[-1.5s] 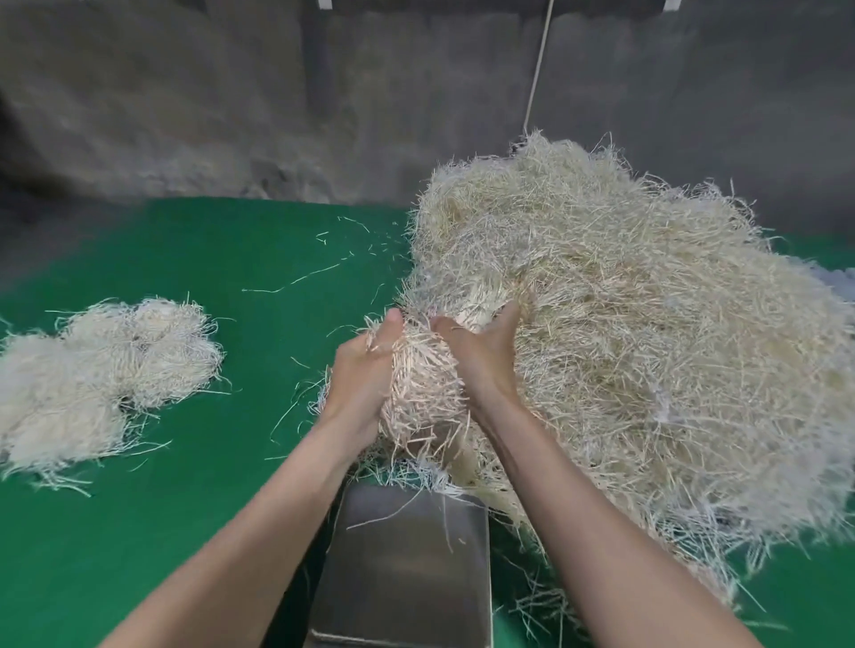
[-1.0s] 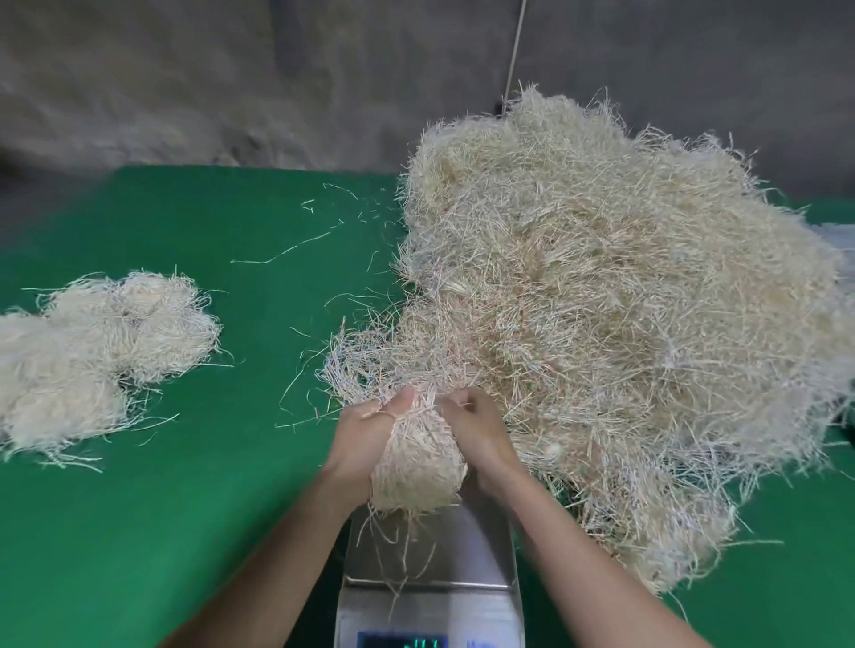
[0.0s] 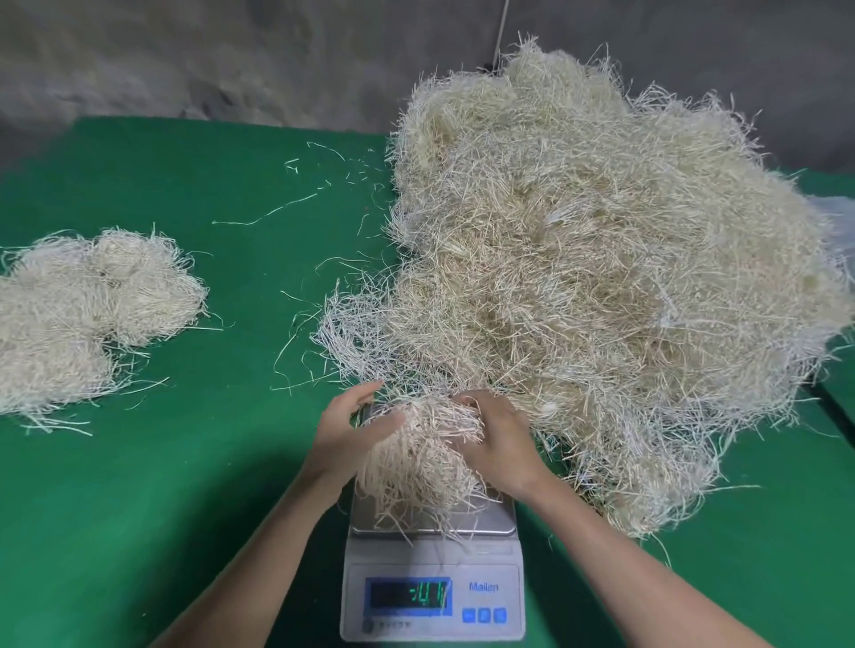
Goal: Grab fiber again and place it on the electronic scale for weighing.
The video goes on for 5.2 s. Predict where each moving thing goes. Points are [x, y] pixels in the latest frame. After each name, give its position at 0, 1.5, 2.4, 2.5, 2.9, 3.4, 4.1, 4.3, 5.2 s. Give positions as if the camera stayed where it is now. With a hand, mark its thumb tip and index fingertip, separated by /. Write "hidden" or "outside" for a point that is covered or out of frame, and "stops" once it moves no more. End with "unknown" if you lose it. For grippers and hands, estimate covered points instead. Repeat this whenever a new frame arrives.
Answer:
ball of pale fiber: [421, 458] [422, 466] [428, 406] [421, 368] [449, 293] [440, 272] [463, 307] [448, 309] [454, 262]
left hand: [408, 414]/[384, 374] [357, 391]/[364, 381] [392, 356]/[401, 350] [399, 308]/[426, 326] [451, 244]/[459, 260] [402, 237]/[421, 236] [435, 269]/[428, 286] [432, 226]/[436, 246] [423, 218]/[443, 242]
right hand: [446, 434]/[450, 393] [472, 400]/[466, 379] [436, 417]/[426, 366] [420, 396]/[411, 345] [432, 274]/[440, 207] [421, 228]/[417, 194] [451, 234]/[456, 254] [434, 239]/[437, 283] [448, 271]/[454, 215]

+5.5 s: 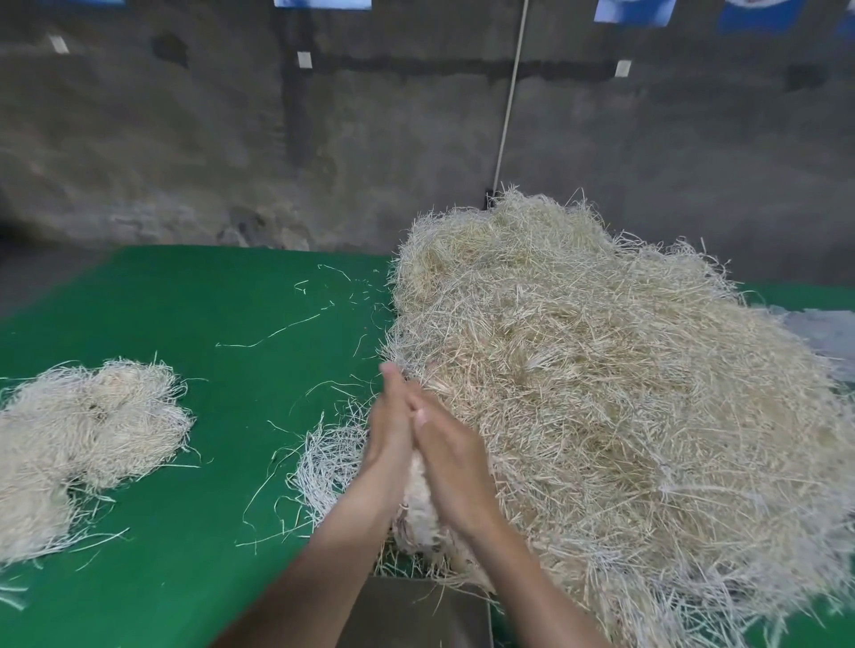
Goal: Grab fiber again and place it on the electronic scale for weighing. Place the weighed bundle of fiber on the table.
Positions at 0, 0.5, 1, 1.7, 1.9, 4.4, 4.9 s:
ball of pale fiber: [415, 474] [427, 436] [413, 450] [439, 427] [409, 443] hidden [159, 366]
left hand: [407, 374]/[432, 382] [420, 397]/[431, 384] [394, 388]/[394, 442] [406, 398]/[419, 402] [391, 398]/[372, 432] unknown
right hand: [399, 408]/[389, 373] [426, 416]/[425, 362] [408, 439]/[417, 401] [473, 379]/[476, 389] [446, 427]/[444, 424] unknown

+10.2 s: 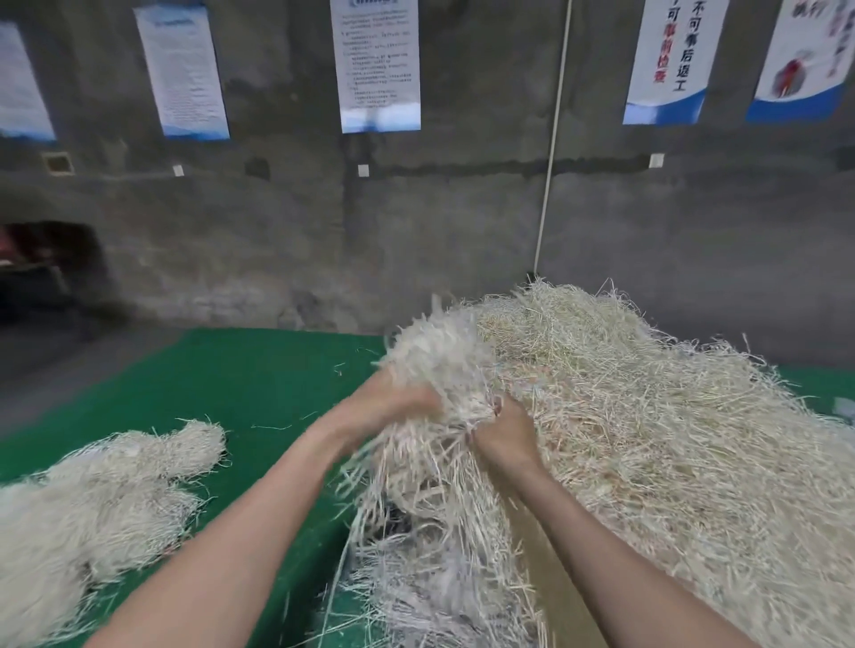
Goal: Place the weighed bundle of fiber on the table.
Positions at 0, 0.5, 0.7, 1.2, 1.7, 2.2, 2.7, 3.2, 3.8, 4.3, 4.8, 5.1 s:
loose bundle of pale fiber: [430, 394] [430, 382] [431, 367] [442, 366] [412, 366] [417, 319] [366, 323] [415, 280] [458, 373] [471, 309] [486, 467] [443, 356]
left hand: [447, 404]/[444, 389] [406, 410]/[416, 402] [428, 387]/[432, 390] [429, 386]/[426, 372] [404, 380]/[411, 372] [407, 352]/[410, 338] [360, 353]/[343, 336] [410, 294]/[423, 295] [391, 364]/[406, 364] [433, 328]/[456, 317] [426, 474]/[431, 468] [438, 380]/[444, 374]
right hand: [473, 437]/[484, 390] [438, 449]/[469, 392] [467, 458]/[481, 421] [507, 396]/[501, 366] [526, 496]/[530, 461] [439, 475]/[442, 455] [489, 584]/[497, 552] [407, 496]/[419, 458] [513, 502]/[518, 458] [459, 421]/[523, 330] [511, 466]/[508, 455] [482, 481]/[492, 433]

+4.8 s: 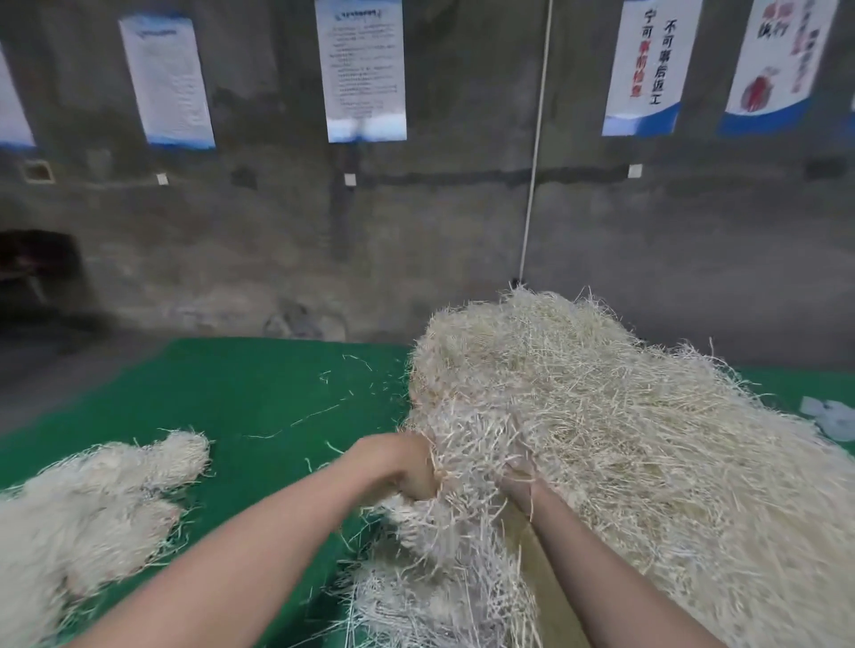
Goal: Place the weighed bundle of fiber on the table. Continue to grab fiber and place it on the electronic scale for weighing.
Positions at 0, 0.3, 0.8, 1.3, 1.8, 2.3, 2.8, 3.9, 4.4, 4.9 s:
loose bundle of pale fiber: [465, 468] [424, 361] [376, 326] [392, 307] [442, 400] [385, 337] [442, 358] [319, 612] outside outside
left hand: [406, 475]/[412, 470] [417, 383]/[424, 378] [402, 360]/[405, 357] [397, 308]/[419, 320] [408, 425]/[408, 418] [409, 349]/[421, 353] [426, 413]/[420, 399] [331, 509]/[363, 497] outside outside
right hand: [489, 466]/[487, 456] [462, 481]/[472, 434] [488, 553]/[492, 495] [409, 447]/[413, 442] [459, 392]/[452, 376] [429, 530]/[424, 515] [416, 345]/[421, 350] [279, 578]/[322, 478] [361, 605]/[351, 594] outside

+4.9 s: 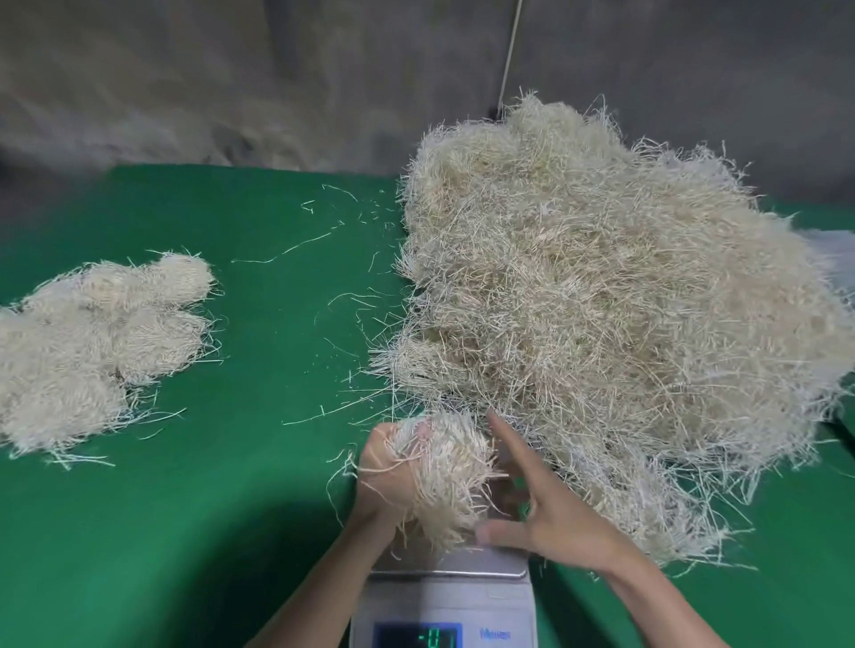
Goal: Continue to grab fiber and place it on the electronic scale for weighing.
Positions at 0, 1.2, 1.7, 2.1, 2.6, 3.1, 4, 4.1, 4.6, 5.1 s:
loose bundle of pale fiber: [442, 474] [432, 494] [432, 494] [432, 494] [432, 494] [432, 494] hidden hidden hidden hidden
small tuft of pale fiber: hidden hidden hidden hidden hidden [527, 311] [477, 202] [474, 217] [453, 222] [428, 230]
left hand: [402, 434]/[394, 433] [332, 413]/[330, 402] [304, 360]/[356, 368] [320, 360]/[364, 370] [383, 381]/[396, 381] [496, 315]/[516, 297] [484, 174]/[468, 178] [471, 184]/[457, 188] [443, 199]/[441, 191] [415, 190]/[409, 187]
right hand: [467, 532]/[478, 414] [480, 440]/[468, 395] [464, 440]/[456, 403] [463, 437]/[457, 401] [465, 426]/[459, 392] [554, 331]/[547, 318] [510, 259]/[512, 231] [515, 273]/[519, 247] [508, 220]/[497, 216] [509, 290]/[514, 270]

